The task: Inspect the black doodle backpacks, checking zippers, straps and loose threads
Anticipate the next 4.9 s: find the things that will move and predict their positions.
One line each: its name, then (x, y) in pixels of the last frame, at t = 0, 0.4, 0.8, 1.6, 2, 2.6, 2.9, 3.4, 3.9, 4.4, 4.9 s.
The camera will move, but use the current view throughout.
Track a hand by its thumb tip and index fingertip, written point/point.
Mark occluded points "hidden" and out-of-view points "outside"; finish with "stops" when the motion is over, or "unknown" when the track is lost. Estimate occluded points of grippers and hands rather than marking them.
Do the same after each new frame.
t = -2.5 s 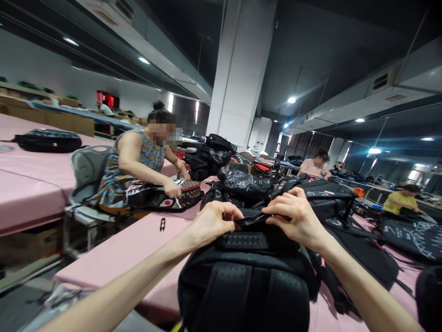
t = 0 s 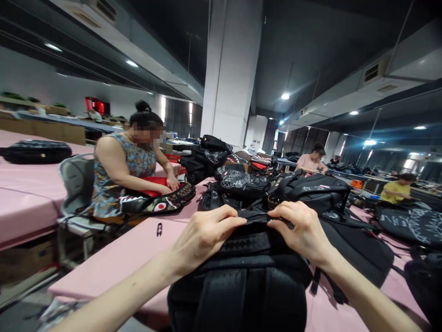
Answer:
black doodle backpack: (240, 275) (240, 276) (239, 273) (239, 274) (242, 278) (244, 278) (244, 280) (242, 283) stops
black thread snips: (275, 219) (272, 218) (269, 214) (268, 225) (262, 234) (269, 232) (266, 233) (261, 233) (263, 235) (263, 232) (272, 239)
left hand: (233, 225)/(247, 222) (234, 219)/(238, 215) (243, 217)/(234, 230) (233, 218)/(236, 228) (233, 221)/(232, 236) (233, 221)/(233, 236) (233, 223)/(233, 237) (232, 225)/(234, 239) (232, 225)/(233, 240) (231, 223)/(232, 238) (240, 218)/(231, 231)
right hand: (269, 219)/(270, 220) (262, 220)/(260, 209) (257, 222)/(257, 209) (267, 224)/(262, 220) (269, 232)/(263, 231) (271, 230)/(265, 229) (266, 230)/(261, 228) (264, 231)/(258, 231) (264, 234)/(258, 231) (266, 229)/(262, 229) (263, 241)/(254, 214)

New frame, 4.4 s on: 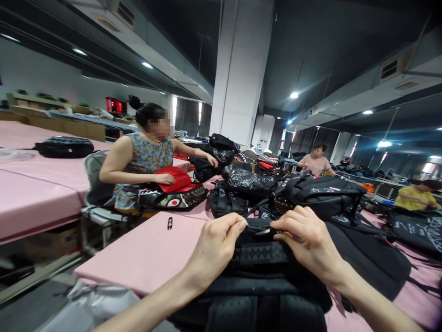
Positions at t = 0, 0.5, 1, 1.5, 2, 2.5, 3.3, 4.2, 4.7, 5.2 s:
black doodle backpack: (254, 281) (254, 283) (259, 281) (269, 285) (257, 287) (256, 280) (256, 282) (254, 286) (270, 264) (262, 274)
black thread snips: (275, 231) (284, 239) (275, 209) (275, 205) (282, 214) (297, 220) (284, 206) (266, 217) (269, 226) (266, 218)
left hand: (243, 221)/(244, 236) (252, 216)/(242, 228) (249, 216)/(249, 218) (258, 289)/(261, 289) (259, 217)/(252, 222) (259, 209)/(243, 222) (258, 212)/(250, 229) (254, 218)/(249, 233) unknown
right hand: (278, 229)/(274, 228) (274, 240)/(265, 213) (269, 222)/(262, 225) (269, 222)/(262, 215) (274, 220)/(266, 216) (282, 228)/(281, 229) (272, 218)/(277, 227) (259, 219)/(257, 226) (266, 224)/(260, 222) (262, 223)/(262, 223)

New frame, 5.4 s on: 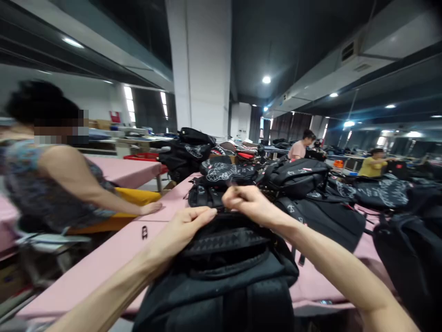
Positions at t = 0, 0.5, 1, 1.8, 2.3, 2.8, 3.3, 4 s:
black doodle backpack: (221, 279) (212, 273) (212, 276) (222, 277) (223, 298) (234, 288) (238, 283) (223, 295)
black thread snips: (233, 189) (253, 205) (240, 209) (247, 205) (236, 217) (237, 217) (241, 216) (243, 214)
left hand: (218, 213)/(215, 225) (214, 211)/(209, 227) (212, 213)/(209, 228) (199, 228)/(212, 223) (211, 298)/outside (203, 284)/(208, 308) unknown
right hand: (224, 198)/(231, 205) (244, 211)/(243, 206) (234, 213)/(234, 211) (233, 218)/(231, 222) (228, 232)/(224, 233) (229, 229)/(223, 232) (231, 229)/(226, 233) (231, 228)/(227, 229)

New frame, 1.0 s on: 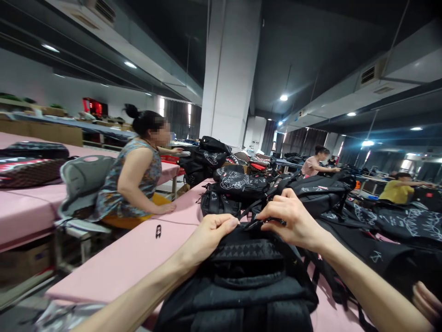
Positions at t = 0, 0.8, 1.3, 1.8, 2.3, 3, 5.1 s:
black doodle backpack: (240, 284) (248, 287) (249, 310) (259, 301) (262, 297) (247, 307) (258, 278)
black thread snips: (266, 221) (270, 218) (260, 229) (261, 229) (264, 229) (266, 227) (263, 219)
left hand: (242, 221)/(235, 236) (232, 234)/(242, 230) (237, 306)/outside (232, 290)/(236, 316) unknown
right hand: (260, 224)/(260, 222) (256, 229)/(254, 233) (253, 242)/(248, 243) (253, 239)/(248, 241) (256, 240)/(250, 243) (255, 239)/(250, 239) (256, 230)/(248, 229)

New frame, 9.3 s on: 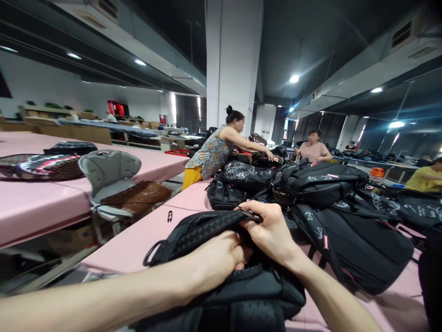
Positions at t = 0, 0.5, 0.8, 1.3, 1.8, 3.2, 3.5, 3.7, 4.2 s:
black doodle backpack: (228, 281) (209, 282) (205, 285) (188, 315) (182, 323) (212, 280) (206, 273) (212, 276) (213, 275)
black thread snips: (250, 214) (266, 259) (265, 247) (273, 282) (278, 285) (261, 225) (264, 220) (264, 220) (255, 226)
left hand: (249, 253)/(240, 262) (253, 231)/(238, 242) (249, 244)/(238, 249) (243, 257)/(257, 260) (239, 263)/(259, 264) unknown
right hand: (242, 217)/(230, 214) (259, 247)/(242, 238) (262, 253)/(250, 260) (269, 293)/(271, 261) (259, 287)/(271, 293) (240, 231)/(243, 228) (241, 226)/(244, 222) (242, 227)/(244, 224) (240, 230)/(237, 232)

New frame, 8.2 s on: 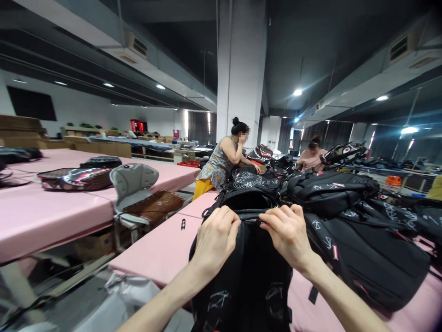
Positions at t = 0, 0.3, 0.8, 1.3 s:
black thread snips: (261, 221) (254, 221) (259, 222) (251, 221)

